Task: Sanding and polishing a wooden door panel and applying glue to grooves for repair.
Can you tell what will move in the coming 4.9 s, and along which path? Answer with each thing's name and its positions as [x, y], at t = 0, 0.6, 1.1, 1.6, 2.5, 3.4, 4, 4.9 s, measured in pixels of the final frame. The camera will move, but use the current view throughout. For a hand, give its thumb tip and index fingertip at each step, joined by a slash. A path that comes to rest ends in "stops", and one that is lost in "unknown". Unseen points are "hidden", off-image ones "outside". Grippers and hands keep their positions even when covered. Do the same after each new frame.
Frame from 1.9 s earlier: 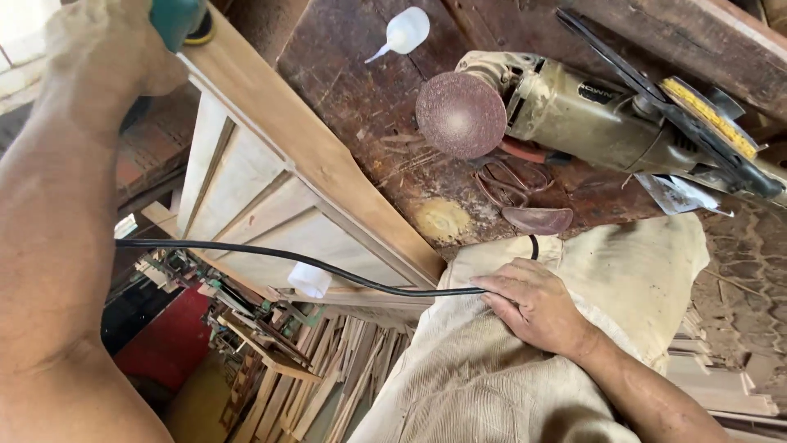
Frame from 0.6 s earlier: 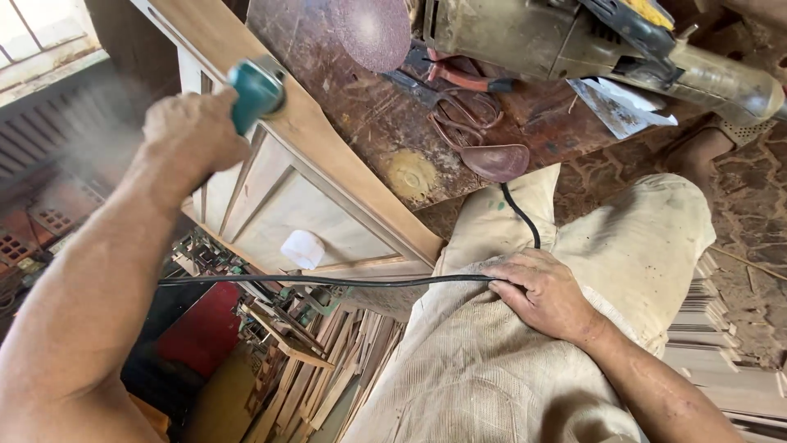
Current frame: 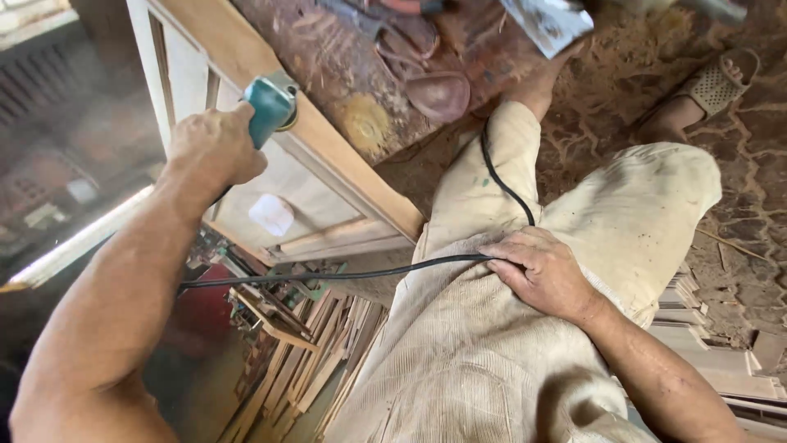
teal electric disc sander: [263, 111] [358, 214] [200, 58] [254, 90] [294, 139] [370, 201] [304, 141] [327, 189]
black power cord: [381, 272] [423, 285] [382, 250] [402, 253] [433, 261] [442, 273] [424, 271] outside
left hand: [249, 153]/[243, 128] [334, 229]/[334, 223] [203, 104]/[180, 77] [236, 131]/[225, 109] [289, 176]/[282, 158] [335, 225]/[340, 215] [284, 174]/[278, 159] [375, 248]/[372, 229]
right hand: [490, 262]/[483, 256] [496, 273]/[490, 264] [495, 262]/[485, 246] [502, 257]/[494, 242] [505, 272]/[500, 262] [506, 280]/[501, 270] [495, 281]/[489, 268] [332, 238]/[354, 215]

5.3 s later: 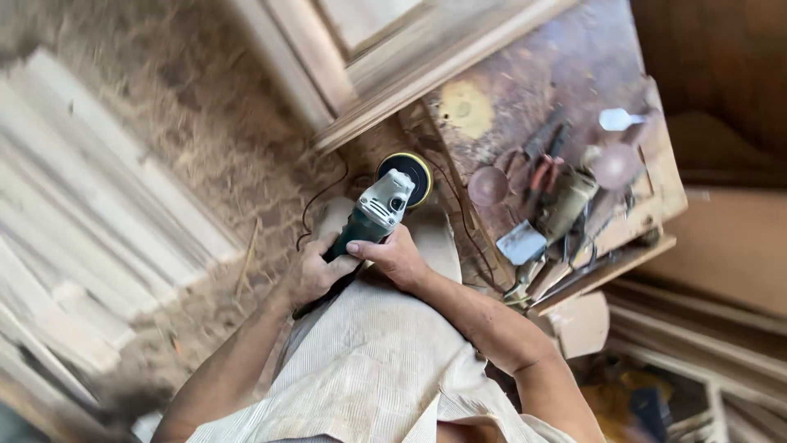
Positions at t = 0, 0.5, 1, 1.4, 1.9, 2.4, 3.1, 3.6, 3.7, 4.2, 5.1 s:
teal electric disc sander: [374, 219] [281, 175] [303, 155] [305, 147] [296, 138] [361, 123] [488, 24] [241, 149] [228, 160] [286, 131] [311, 102]
left hand: [358, 265]/[349, 258] [287, 208]/[292, 212] [300, 180]/[328, 183] [305, 176]/[330, 179] [309, 165]/[319, 167] [380, 157]/[378, 171] [494, 68]/[484, 90] [264, 172]/[271, 171] [245, 177]/[256, 175] [292, 163]/[298, 149] [338, 142]/[329, 152]
right hand: [346, 250]/[348, 234] [261, 201]/[269, 188] [268, 161]/[299, 152] [266, 153]/[295, 145] [285, 157]/[294, 148] [358, 139]/[359, 138] [506, 52]/[480, 56] [239, 166]/[247, 162] [222, 175]/[237, 171] [258, 143]/[295, 127] [314, 121]/[315, 111]

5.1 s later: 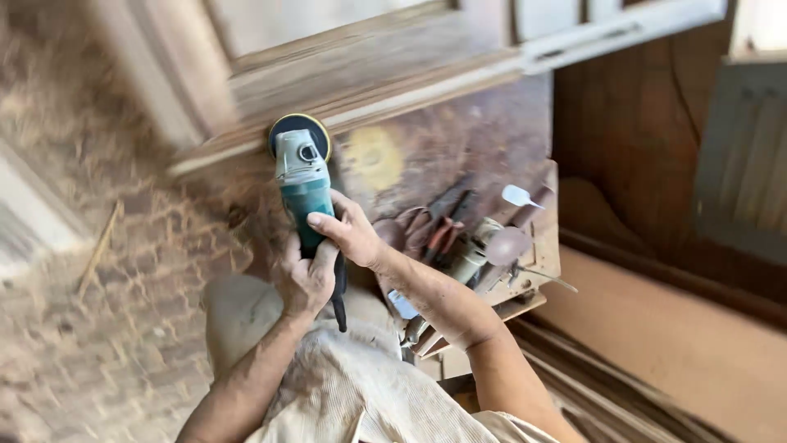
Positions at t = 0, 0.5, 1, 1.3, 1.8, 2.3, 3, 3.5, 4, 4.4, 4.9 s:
teal electric disc sander: [306, 194] [584, 187] [375, 218] [338, 81] [389, 78] [319, 118] [217, 175] [388, 115] [349, 133] [315, 148] [266, 154]
black power cord: hidden hidden hidden [144, 282] [160, 168] [182, 176] [70, 254] [189, 191] [196, 169] [136, 224] [91, 227]
left hand: [334, 240]/[323, 250] [556, 250]/[538, 223] [394, 298]/[376, 211] [298, 145]/[319, 72] [362, 67]/[363, 61] [344, 97]/[343, 89] [140, 176]/[175, 155] [355, 109]/[376, 104] [316, 119]/[315, 113] [264, 143]/[302, 117] [214, 158]/[232, 132]
right hand: [311, 220]/[308, 201] [558, 216]/[555, 209] [376, 343]/[348, 253] [173, 328]/[187, 325] [138, 277]/[134, 264] [169, 281]/[170, 269] [106, 299]/[106, 284] [166, 292]/[173, 275] [177, 282]/[183, 267] [154, 299]/[157, 280] [136, 296]/[138, 278]

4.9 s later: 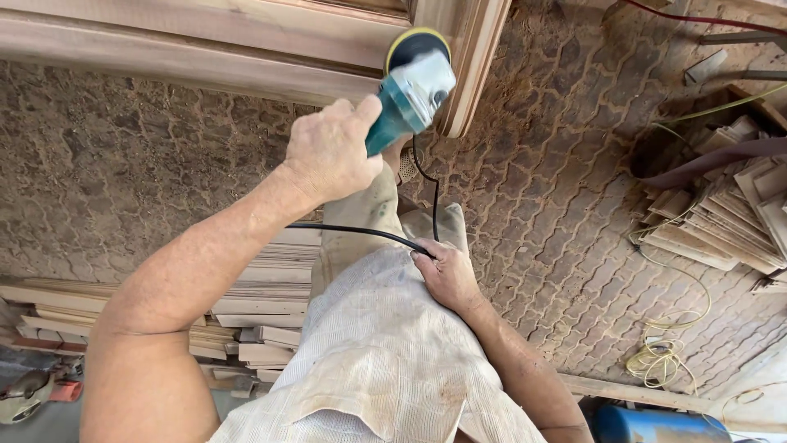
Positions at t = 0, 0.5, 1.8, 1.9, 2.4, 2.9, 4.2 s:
teal electric disc sander: [401, 103] [333, 73] [372, 119] [348, 141] [301, 175] [220, 98] hidden
black power cord: [366, 231] [387, 213] [393, 228] [384, 85] stops
left hand: [375, 142]/[367, 114] [368, 109]/[361, 55] [383, 168]/[372, 131] [375, 199]/[353, 162] [339, 233]/[315, 200] [323, 185]/[321, 142] unknown
right hand: [418, 256]/[412, 243] [434, 245]/[430, 232] [432, 231]/[438, 218] [447, 186]/[453, 168] [483, 62]/[475, 45] [384, 207]/[386, 192] outside

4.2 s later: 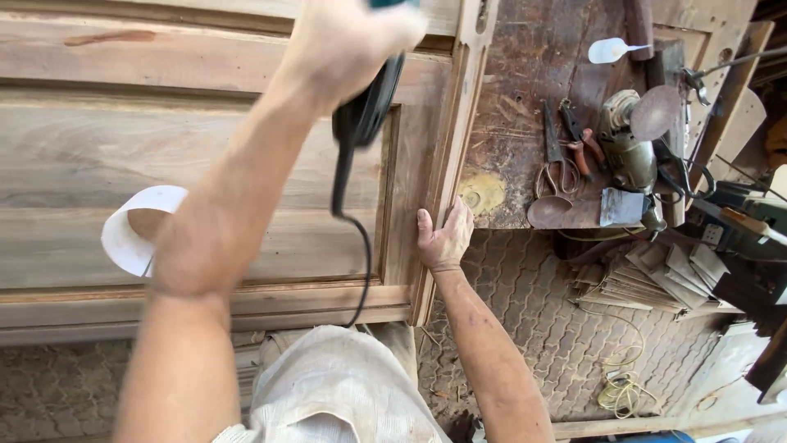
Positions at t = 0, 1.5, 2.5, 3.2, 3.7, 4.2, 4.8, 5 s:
teal electric disc sander: [373, 74] outside [12, 299] [34, 311] stops
white plastic cup of sawdust: [138, 229] [138, 229] [138, 229] [138, 229] [357, 328] [364, 236] [382, 207] [382, 207]
left hand: [415, 46]/[403, 26] outside [63, 292]/[26, 287] [188, 269]/[173, 275] [324, 322]/[326, 309] [346, 247]/[338, 226] [323, 107]/[289, 112] [329, 97]/[291, 100]
right hand: [418, 214]/[454, 197] outside [425, 356]/[433, 339] [419, 357]/[422, 336] [357, 330]/[354, 320] [352, 253]/[363, 248] [373, 223]/[373, 219] [378, 218]/[372, 219]

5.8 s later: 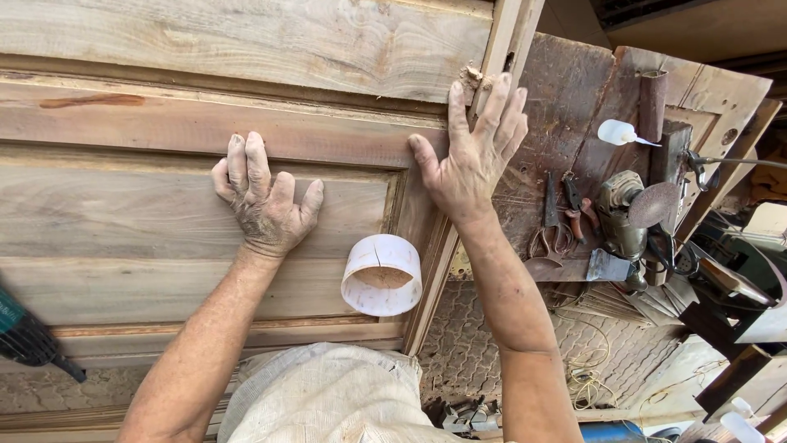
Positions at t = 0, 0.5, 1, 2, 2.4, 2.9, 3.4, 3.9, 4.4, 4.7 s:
loose reddish sandpaper disc: [542, 268] [542, 268] [542, 268] [542, 268] [589, 337] [643, 351] [621, 294] [552, 42] [574, 15] [563, 31]
left hand: [320, 176]/[289, 183] [314, 175]/[285, 180] [317, 163]/[292, 161] [382, 410]/[371, 401] [608, 374]/[599, 377] [670, 397]/[650, 393] [647, 317]/[611, 320] [560, 70]/[545, 103] [609, 15]/[565, 62] [564, 38]/[548, 69]
right hand: [413, 139]/[462, 79] [415, 103]/[476, 48] [413, 294]/[446, 280] [480, 357]/[492, 345] [600, 337]/[596, 330] [653, 371]/[640, 343] [646, 293]/[648, 264] [618, 31]/outside [625, 19]/outside [631, 13]/outside

